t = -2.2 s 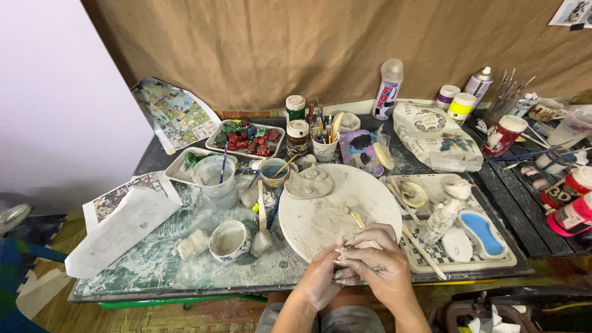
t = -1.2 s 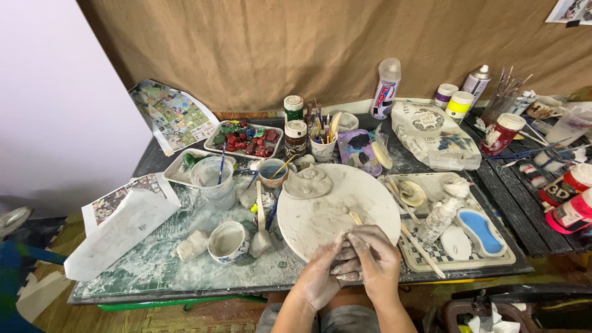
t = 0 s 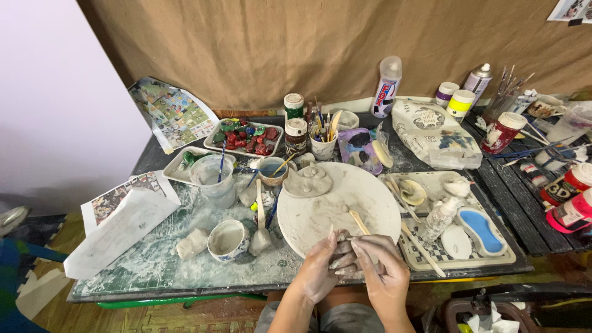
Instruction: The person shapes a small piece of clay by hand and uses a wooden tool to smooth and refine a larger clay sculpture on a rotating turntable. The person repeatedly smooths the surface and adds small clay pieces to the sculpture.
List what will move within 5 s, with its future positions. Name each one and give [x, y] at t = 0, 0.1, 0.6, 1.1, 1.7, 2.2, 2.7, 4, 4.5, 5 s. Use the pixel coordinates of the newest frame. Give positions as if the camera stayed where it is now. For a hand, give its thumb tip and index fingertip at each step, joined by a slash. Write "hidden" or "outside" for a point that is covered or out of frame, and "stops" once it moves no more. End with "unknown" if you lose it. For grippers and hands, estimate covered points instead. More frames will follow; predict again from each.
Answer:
small piece of grey clay: [341, 236] [341, 233] [337, 229] [339, 227] [339, 228] [337, 227] [320, 225] [341, 242] stops
left hand: [331, 233]/[347, 236] [332, 228]/[348, 233] [331, 225]/[339, 232] [333, 223]/[342, 229] [333, 223]/[343, 229] [330, 224]/[341, 225] [316, 229]/[317, 231] [338, 245]/[342, 242] [340, 251]/[344, 253] [341, 249]/[346, 251]
right hand: [359, 251]/[356, 238] [359, 251]/[357, 237] [355, 244]/[353, 233] [352, 241]/[348, 229] [353, 240]/[349, 233] [352, 241]/[346, 234] [385, 238]/[382, 226] [346, 254]/[355, 224] [345, 257]/[352, 232] [342, 258]/[355, 227]

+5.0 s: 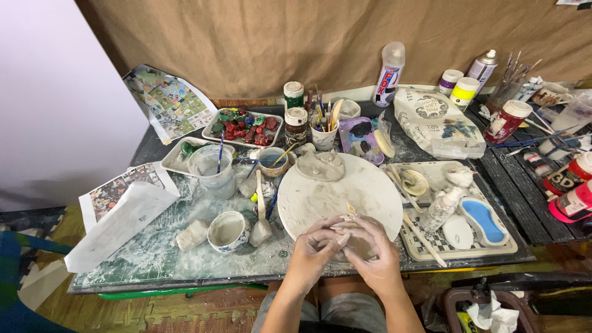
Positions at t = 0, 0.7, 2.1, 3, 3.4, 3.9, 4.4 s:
left hand: [343, 239]/[348, 241] [342, 235]/[348, 235] [344, 235]/[349, 235] [337, 227]/[350, 230] [343, 234]/[334, 213] [338, 230]/[343, 217] [333, 230]/[340, 219]

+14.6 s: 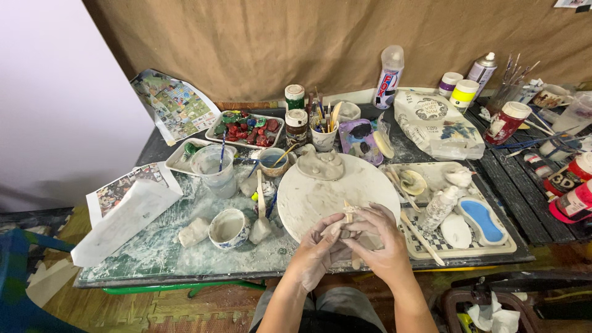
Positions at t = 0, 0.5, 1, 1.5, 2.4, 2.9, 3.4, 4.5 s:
left hand: [335, 226]/[343, 216] [335, 222]/[340, 210] [339, 231]/[332, 206] [343, 236]/[331, 204] [341, 226]/[338, 205] [335, 226]/[333, 205] [337, 227]/[332, 203] [341, 226]/[335, 200]

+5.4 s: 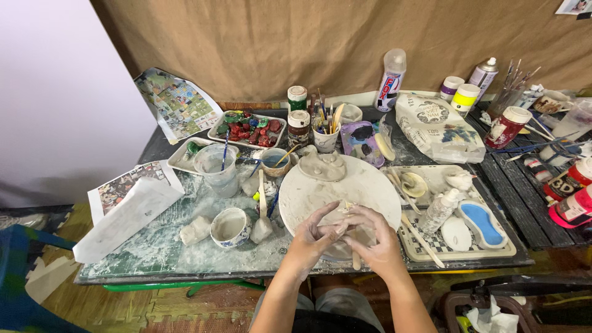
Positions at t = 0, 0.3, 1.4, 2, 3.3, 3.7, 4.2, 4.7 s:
small piece of grey clay: [335, 228] [335, 229] [335, 228] [333, 229] [330, 225] [342, 227] [341, 223] [369, 199]
flat wooden sculpting tool: [353, 235] [353, 235] [353, 235] [353, 235] [384, 223] [386, 223] [397, 213] [436, 214]
left hand: [340, 231]/[337, 205] [340, 232]/[338, 204] [340, 229]/[337, 206] [341, 231]/[335, 205] [336, 231]/[333, 216] [351, 236]/[348, 219] [341, 234]/[338, 206] [375, 200]/[374, 179]
right hand: [345, 240]/[356, 206] [344, 242]/[354, 206] [342, 241]/[357, 210] [344, 241]/[355, 209] [403, 237]/[403, 227] [404, 233]/[404, 226] [414, 220]/[414, 216] [456, 222]/[450, 220]

